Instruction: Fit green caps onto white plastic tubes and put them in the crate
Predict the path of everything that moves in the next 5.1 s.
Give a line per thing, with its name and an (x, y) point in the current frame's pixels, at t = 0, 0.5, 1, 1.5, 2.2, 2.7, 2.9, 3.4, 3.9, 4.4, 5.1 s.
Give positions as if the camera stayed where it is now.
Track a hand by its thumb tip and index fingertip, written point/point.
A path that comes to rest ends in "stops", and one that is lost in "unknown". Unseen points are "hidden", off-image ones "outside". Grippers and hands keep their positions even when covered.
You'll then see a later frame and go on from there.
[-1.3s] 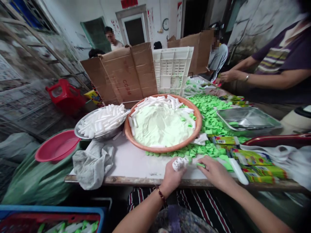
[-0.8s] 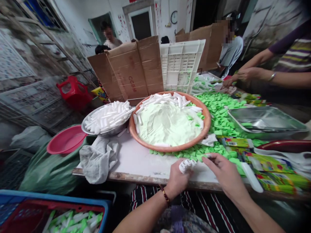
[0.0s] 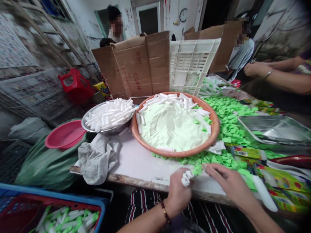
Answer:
bunch of white plastic tubes: (187, 178) (181, 173) (182, 174) (181, 178) (179, 177) (180, 175) (178, 175) (178, 174) (179, 174) (185, 177) (172, 173)
green cap: hidden (202, 167) (206, 169) (189, 175) (187, 174) (187, 171) (186, 170) (186, 170) hidden hidden hidden
green cap: hidden hidden hidden hidden hidden (208, 160) (205, 159) (205, 177) (185, 170) (185, 170) (175, 169)
left hand: (189, 179)/(194, 176) (184, 174)/(188, 173) (186, 175)/(188, 173) (187, 175)/(189, 180) (185, 174)/(187, 175) (185, 173)/(187, 176) (184, 175)/(186, 176) (185, 174)/(186, 176) (185, 174)/(189, 172) (185, 178)/(188, 170) (177, 172)/(178, 167)
right hand: (205, 167)/(202, 167) (202, 166)/(203, 166) (206, 169)/(206, 168) (190, 175)/(190, 177) (197, 158)/(200, 159) (209, 158)/(210, 159) (207, 160)/(207, 160) (210, 175)/(210, 174) (189, 173)/(188, 171) (185, 171)/(188, 179) (200, 178)/(196, 176)

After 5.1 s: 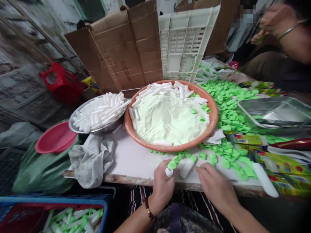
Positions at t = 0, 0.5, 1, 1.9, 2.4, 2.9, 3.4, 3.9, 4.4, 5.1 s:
bunch of white plastic tubes: (170, 170) (169, 174) (187, 171) (179, 170) (166, 167) (174, 173) (175, 170) stops
green cap: (172, 166) (171, 170) (189, 167) (181, 166) (168, 163) (176, 169) (177, 166) (177, 167) stops
green cap: hidden (188, 157) (207, 156) (195, 167) hidden hidden hidden hidden hidden hidden
left hand: (174, 168)/(176, 163) (175, 171)/(176, 170) (182, 170)/(185, 170) (183, 173)/(183, 172) (164, 169)/(166, 169) (178, 170)/(179, 171) (180, 171)/(180, 172) stops
right hand: (199, 172)/(195, 170) (185, 156)/(189, 155) (206, 159)/(204, 154) (196, 171)/(188, 166) (202, 149)/(200, 149) (221, 154)/(219, 153) (216, 152)/(214, 150) (210, 156)/(209, 154) (214, 157)/(212, 155) (204, 160)/(205, 158)

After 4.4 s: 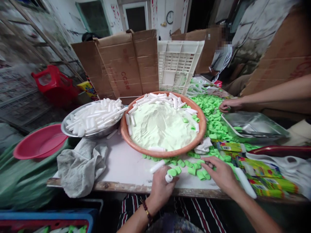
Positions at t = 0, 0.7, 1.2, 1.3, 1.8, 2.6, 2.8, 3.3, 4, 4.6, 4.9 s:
green cap: hidden hidden hidden hidden hidden hidden hidden hidden (181, 172) (169, 175) (172, 177)
left hand: (175, 178)/(175, 177) (176, 179)/(175, 177) (176, 178)/(178, 176) (177, 178)/(178, 175) (176, 176)/(175, 174) (174, 176)/(175, 174) (174, 177)/(175, 175) (175, 177)/(174, 173) (178, 177)/(175, 171) (171, 177)/(173, 167) (174, 177)/(174, 166)
right hand: (204, 163)/(202, 161) (196, 166)/(196, 164) (191, 166)/(190, 163) (188, 167)/(186, 163) (192, 166)/(191, 164) (202, 152)/(199, 146) (198, 152)/(196, 152) (190, 157)/(190, 155) (186, 172)/(187, 170) (171, 175)/(172, 181) (173, 175)/(174, 181)

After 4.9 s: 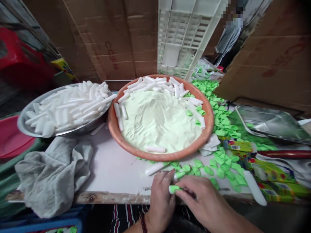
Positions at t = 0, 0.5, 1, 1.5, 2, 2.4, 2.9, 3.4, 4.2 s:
bunch of white plastic tubes: (173, 188) (167, 187) (186, 194) (183, 192) (168, 184) (165, 179) (167, 181) (169, 183) (168, 180)
green cap: (175, 189) (168, 187) (195, 195) (189, 191) (169, 186) (164, 184) (165, 185) (168, 187) (169, 183)
left hand: (175, 185)/(176, 171) (172, 181)/(172, 170) (192, 194)/(190, 201) (192, 193)/(187, 205) (167, 181)/(167, 165) (171, 184)/(172, 177) (172, 191)/(169, 172) (173, 190)/(174, 176) (182, 196)/(176, 173)
right hand: (176, 187)/(178, 194) (213, 162)/(213, 160) (207, 200)/(206, 197) (192, 200)/(191, 202) (180, 174)/(182, 182) (170, 190)/(167, 186) (204, 175)/(201, 172) (188, 174)/(186, 172) (202, 174)/(198, 168)

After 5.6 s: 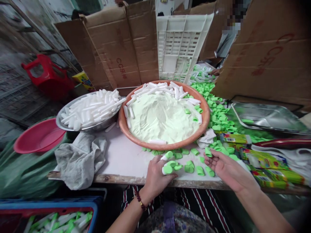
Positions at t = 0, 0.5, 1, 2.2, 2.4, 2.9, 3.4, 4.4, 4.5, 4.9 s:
bunch of white plastic tubes: (168, 167) (167, 166) (168, 170) (170, 174) (168, 172) outside hidden hidden hidden hidden
green cap: (168, 170) (166, 169) (167, 173) (171, 177) (168, 175) hidden hidden hidden hidden hidden
small white cloth: (207, 138) (207, 137) (193, 150) stops
left hand: (175, 176)/(174, 161) (173, 173)/(173, 165) (174, 173)/(174, 164) (174, 176)/(172, 174) (171, 174)/(170, 174) outside (131, 124)/(125, 117) (148, 87)/(146, 87) (150, 91)/(148, 89) (151, 125)/(151, 117)
right hand: (210, 152)/(210, 151) (205, 143)/(204, 139) (217, 127)/(214, 126) (181, 174)/(178, 177) (179, 173)/(176, 176) (187, 151)/(186, 149) (161, 142)/(163, 144) (149, 87)/(152, 87) (152, 89)/(153, 89) (183, 111)/(174, 106)

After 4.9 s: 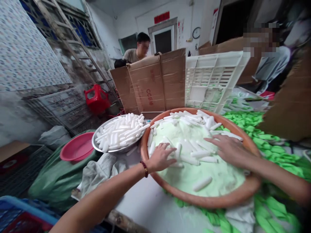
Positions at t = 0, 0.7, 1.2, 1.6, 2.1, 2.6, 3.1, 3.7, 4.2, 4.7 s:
handful of white plastic tubes: hidden (191, 155) (185, 143) (180, 151) (175, 163) (176, 163) hidden hidden hidden (179, 132)
handful of white plastic tubes: hidden (194, 146) (191, 141) (190, 146) (192, 164) (188, 164) (188, 156) (187, 145) (186, 136) (188, 134)
left hand: (176, 160)/(176, 149) (191, 163)/(192, 166) (190, 143)/(189, 149) (190, 154)/(184, 158) (175, 165)/(172, 163) (177, 166)/(172, 166) (180, 159)/(180, 161) (178, 152)/(176, 154) unknown
right hand: (217, 149)/(205, 140) (192, 147)/(198, 151) (191, 143)/(192, 146) (192, 147)/(194, 152) (190, 165)/(193, 165) (189, 165)/(189, 165) (193, 156)/(193, 159) (188, 153)/(189, 153) (185, 138)/(184, 137) (186, 132)/(190, 134)

